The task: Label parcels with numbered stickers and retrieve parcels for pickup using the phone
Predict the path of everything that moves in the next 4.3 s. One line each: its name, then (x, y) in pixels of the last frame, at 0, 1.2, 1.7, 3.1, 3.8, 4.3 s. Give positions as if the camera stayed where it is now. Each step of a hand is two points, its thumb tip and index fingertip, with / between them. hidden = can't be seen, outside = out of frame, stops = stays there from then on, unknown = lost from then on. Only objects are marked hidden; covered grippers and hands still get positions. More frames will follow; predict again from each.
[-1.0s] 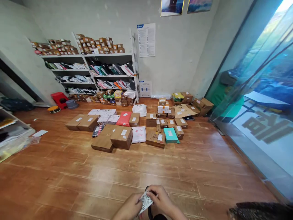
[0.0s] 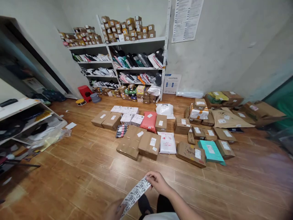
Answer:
strip of numbered stickers: (135, 196) (90, 114) (96, 106) (117, 116) (120, 120) (121, 122)
right hand: (146, 178)/(144, 180) (94, 109)/(97, 113) (99, 104)/(99, 107) (121, 114)/(122, 113) (122, 119)/(122, 119) (123, 120)/(123, 119)

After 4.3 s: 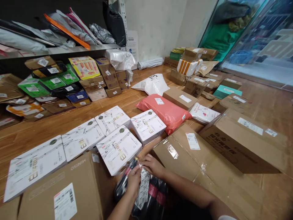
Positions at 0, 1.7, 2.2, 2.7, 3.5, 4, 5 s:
strip of numbered stickers: (144, 185) hidden (105, 206) (58, 204) (80, 176) (83, 174) (101, 177)
right hand: (143, 167)/(138, 163) (146, 144)/(146, 142) (134, 147)/(135, 144) (54, 198)/(60, 187) (77, 172)/(85, 167) (84, 164)/(89, 163) (114, 130)/(116, 131)

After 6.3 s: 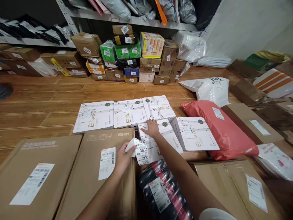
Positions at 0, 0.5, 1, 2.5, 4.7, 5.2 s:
strip of numbered stickers: (141, 152) (129, 144) (123, 147) (132, 165) hidden hidden
number sticker 3031: (143, 158) hidden hidden (128, 175) hidden hidden
left hand: (137, 145)/(134, 145) (122, 143)/(125, 141) (121, 143)/(124, 142) (137, 157)/(137, 159) unknown
right hand: (141, 128)/(145, 122) (132, 129)/(132, 133) (125, 142)/(124, 140) (141, 156)/(139, 155) unknown

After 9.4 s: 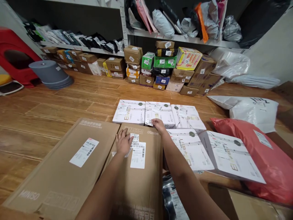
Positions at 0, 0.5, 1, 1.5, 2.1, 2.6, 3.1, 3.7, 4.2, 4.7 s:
strip of numbered stickers: (134, 142) (129, 146) (128, 146) (128, 145) (177, 173) (215, 210) (217, 218) outside outside (114, 196)
number sticker 3031: (149, 123) (139, 128) hidden hidden hidden hidden hidden hidden hidden hidden
number sticker 3032: (135, 137) (129, 142) (128, 141) (128, 140) (177, 163) (213, 195) (215, 204) outside outside hidden
number sticker 3033: (134, 145) (130, 149) (129, 149) (129, 148) (179, 176) (218, 215) outside outside outside (119, 196)
left hand: (132, 136)/(132, 136) (126, 142)/(126, 143) (126, 141)/(125, 143) (127, 141)/(125, 141) (175, 160)/(177, 164) (214, 197)/(209, 193) (218, 203)/(211, 196) outside outside (112, 193)/(119, 188)
right hand: (151, 121)/(151, 121) (141, 126)/(141, 126) (137, 125)/(139, 121) (143, 125)/(145, 120) (200, 178)/(193, 165) (224, 198)/(212, 191) (225, 203)/(215, 200) outside outside outside

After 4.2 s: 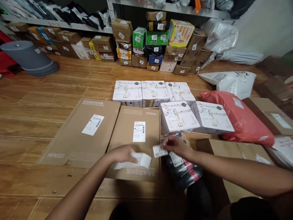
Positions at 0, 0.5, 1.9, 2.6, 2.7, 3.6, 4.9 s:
strip of numbered stickers: (136, 161) (129, 142) (113, 165) (116, 170) (117, 171) (124, 173) (130, 172)
number sticker 3033: (153, 150) (132, 141) (116, 147) (117, 148) (116, 147) (64, 180) hidden
left hand: (136, 162)/(133, 162) (126, 140)/(131, 137) (111, 146)/(114, 145) (115, 145)/(117, 144) (114, 144)/(116, 143) (68, 177)/(68, 178) (118, 169)/(119, 169)
right hand: (162, 149)/(164, 148) (144, 182)/(146, 185) (117, 148)/(119, 150) (115, 152)/(118, 149) (115, 152)/(118, 150) (123, 156)/(122, 153) (128, 156)/(124, 153)

